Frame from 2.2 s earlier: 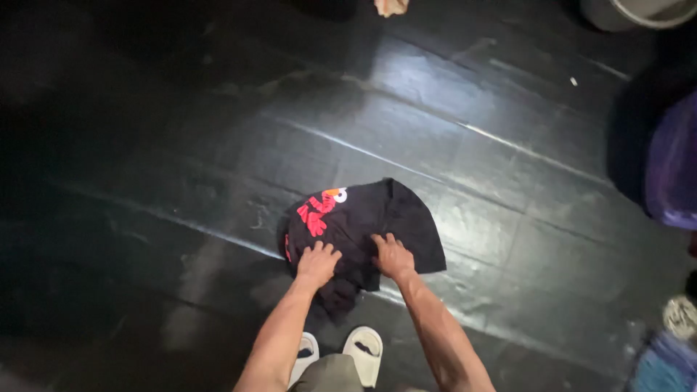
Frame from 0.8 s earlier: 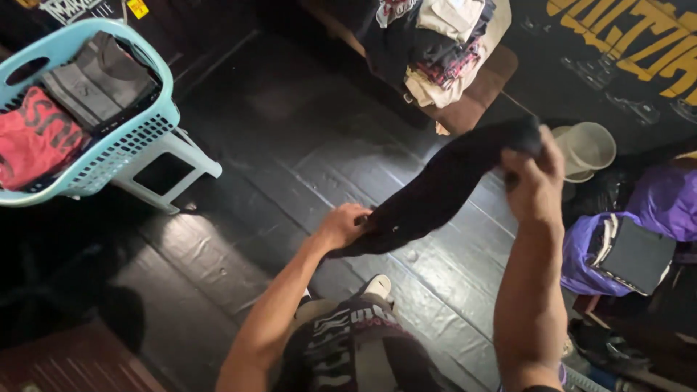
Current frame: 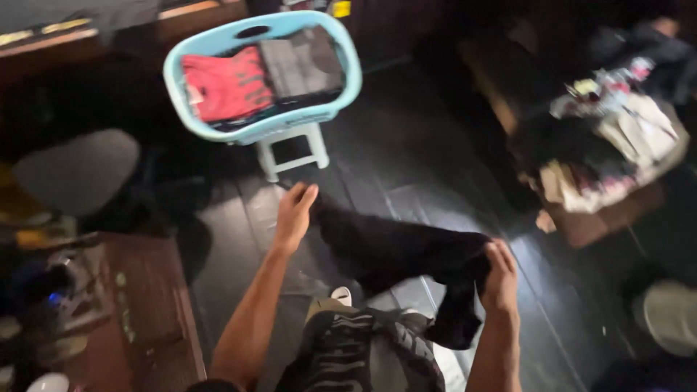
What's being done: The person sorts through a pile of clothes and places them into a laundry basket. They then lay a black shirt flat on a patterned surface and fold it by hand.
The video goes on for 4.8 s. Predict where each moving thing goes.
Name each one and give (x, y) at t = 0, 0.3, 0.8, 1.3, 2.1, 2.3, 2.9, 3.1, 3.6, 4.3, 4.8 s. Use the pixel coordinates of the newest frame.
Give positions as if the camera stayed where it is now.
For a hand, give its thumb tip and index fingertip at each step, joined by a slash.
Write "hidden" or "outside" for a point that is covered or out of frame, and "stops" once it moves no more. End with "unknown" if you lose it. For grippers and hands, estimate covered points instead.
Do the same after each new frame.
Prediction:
black T-shirt with red cartoon print: (403, 256) (321, 239) (218, 188) (212, 80) outside outside hidden hidden hidden hidden hidden
navy garment with red and white graphic: (610, 82) (610, 82) (610, 82) (610, 82) (610, 82) (610, 82) (610, 82) (610, 82) (674, 16) (671, 48) (601, 85)
left hand: (315, 188)/(309, 203) (295, 224)/(293, 224) (183, 167)/(182, 159) (206, 102)/(196, 85) (211, 95)/(214, 81) (241, 119)/(248, 109) (377, 184)/(383, 184) (417, 184)/(420, 185) (559, 88)/(565, 80) (675, 106)/(684, 98) (583, 87)/(568, 83)
right hand: (490, 245)/(483, 243) (369, 219)/(372, 215) (264, 183)/(256, 169) (237, 82)/(248, 66) (272, 137)/(281, 122) (324, 163)/(337, 152) (366, 269)/(378, 269) (417, 268)/(427, 269) (540, 170)/(552, 166) (589, 138)/(600, 131) (572, 133)/(567, 129)

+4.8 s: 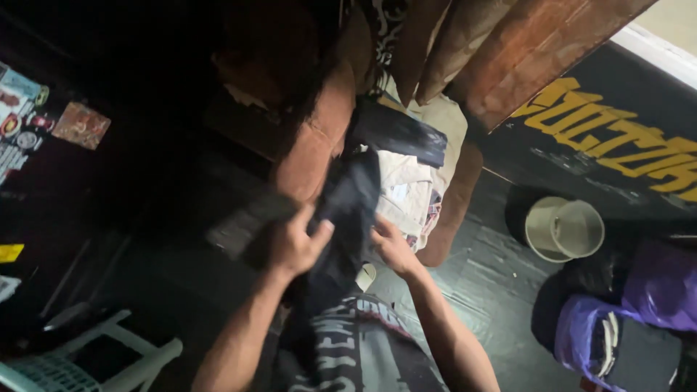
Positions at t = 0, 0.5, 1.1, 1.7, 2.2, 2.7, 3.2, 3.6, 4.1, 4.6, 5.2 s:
navy garment with red and white graphic: (343, 223) (322, 139) (319, 125) stops
folded beige collared shirt: (405, 194) (387, 188) (400, 202) (463, 265) (445, 247) (490, 265) (473, 237) (462, 200) (449, 206) (445, 219) (501, 260)
stack of folded dark gray shirts with red and white print: hidden hidden (364, 169) (389, 200) (383, 197) (395, 194) (394, 183) (379, 188) (374, 187) (380, 185) (428, 169)
left hand: (330, 224)/(319, 208) (328, 144)/(302, 106) (369, 184)/(346, 174) (375, 185)/(390, 166) (362, 188)/(370, 179) (386, 184)/(401, 166) (387, 199)/(395, 168) (370, 183)/(351, 172) (353, 176)/(343, 180) (361, 181)/(355, 169) (412, 173)/(405, 149)
right hand: (371, 232)/(366, 220) (405, 214)/(425, 202) (401, 230)/(409, 218) (463, 288)/(480, 272) (453, 276)/(470, 260) (490, 292)/(513, 279) (480, 275)/(500, 253) (465, 227)/(487, 211) (457, 239)/(476, 221) (450, 245)/(470, 229) (498, 281)/(525, 270)

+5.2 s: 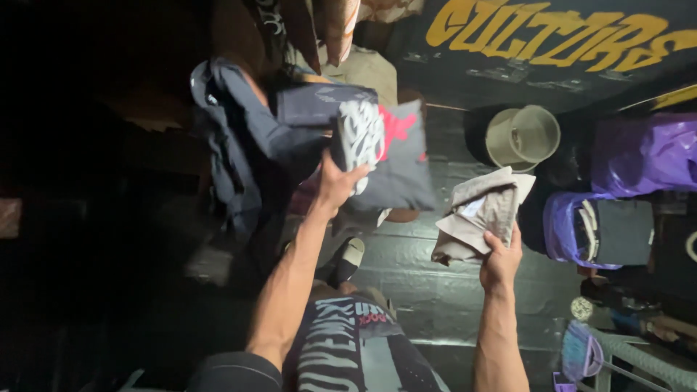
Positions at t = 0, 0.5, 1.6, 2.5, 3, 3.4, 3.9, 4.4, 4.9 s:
folded beige collared shirt: (481, 216) (362, 193) (337, 177) hidden hidden hidden hidden hidden hidden
stack of folded dark gray shirts with red and white print: (381, 155) (316, 97) (393, 236) outside outside outside outside outside outside
left hand: (367, 166)/(350, 143) (293, 131)/(259, 90) (323, 252)/(337, 240) outside outside outside outside outside unknown
right hand: (485, 233)/(506, 212) (376, 202)/(378, 186) (445, 248)/(442, 235) outside outside outside outside outside unknown

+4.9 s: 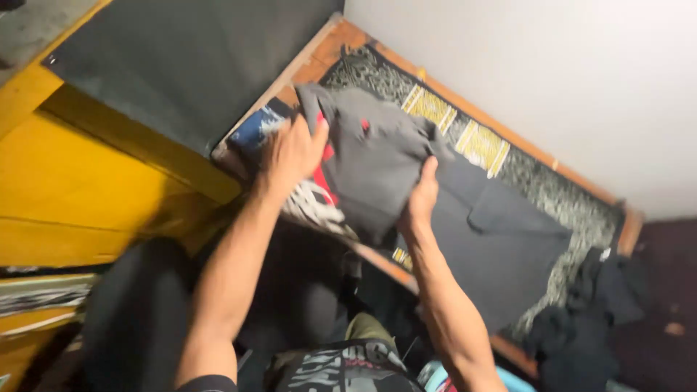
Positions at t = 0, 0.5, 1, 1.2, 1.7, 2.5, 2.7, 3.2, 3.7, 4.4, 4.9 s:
stack of folded dark gray shirts with red and white print: (359, 163) (339, 72) outside stops
plain black partly folded T-shirt: (479, 234) (479, 234) (479, 234) (479, 234) (479, 234) (401, 60) (387, 64) (379, 78) (344, 147) stops
left hand: (326, 126)/(307, 126) (340, 132)/(337, 91) (402, 142)/(408, 125) (419, 140)/(426, 127) (435, 133)/(443, 120) (500, 103)/(505, 95) (503, 98)/(503, 92) (517, 81)/(517, 75) (462, 97)/(470, 83) (405, 44)/(408, 21) (384, 115)/(390, 91)
right hand: (433, 161)/(414, 157) (367, 132)/(371, 124) (447, 163)/(455, 153) (459, 169)/(468, 160) (453, 152)/(471, 144) (486, 124)/(500, 121) (478, 142)/(492, 143) (507, 129)/(515, 128) (469, 118)/(487, 112) (457, 110)/(474, 105) (432, 176)/(455, 173)

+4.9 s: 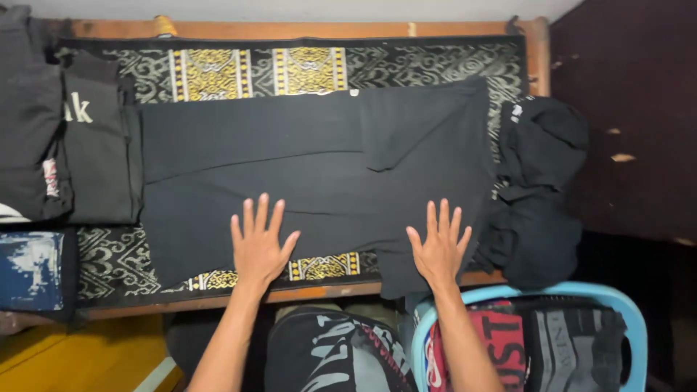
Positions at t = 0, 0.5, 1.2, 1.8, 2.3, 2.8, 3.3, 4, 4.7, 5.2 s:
left hand: (297, 234)/(279, 202) (455, 372)/(473, 363) outside outside outside outside outside outside outside (624, 386)/(650, 377)
right hand: (407, 230)/(430, 203) (466, 369)/(474, 353) outside outside outside outside outside outside outside outside

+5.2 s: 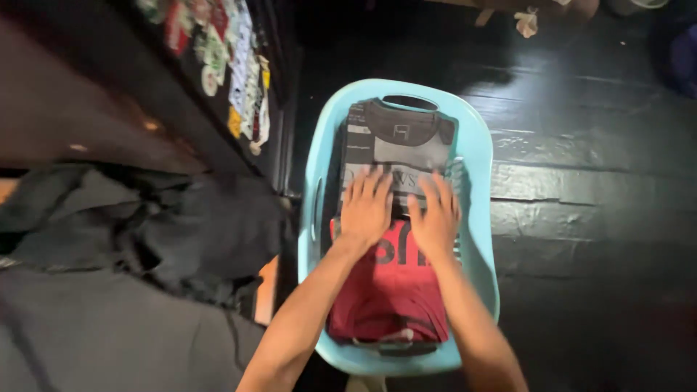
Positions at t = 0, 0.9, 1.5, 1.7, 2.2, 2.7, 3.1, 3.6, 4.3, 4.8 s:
plain black partly folded T-shirt: (109, 338) (109, 338) (109, 338) (109, 338) (109, 338) (109, 338) (76, 365) (55, 378) outside outside
left hand: (389, 197)/(388, 174) (370, 132)/(365, 110) (145, 277)/(135, 255) (79, 333)/(39, 313) (71, 359)/(9, 346) (67, 362)/outside (30, 375)/outside outside outside outside
right hand: (409, 200)/(421, 181) (378, 144)/(386, 125) (151, 239)/(133, 218) (100, 292)/(79, 265) (64, 324)/(23, 302) (62, 319)/(26, 302) (59, 294)/(46, 290) outside outside outside

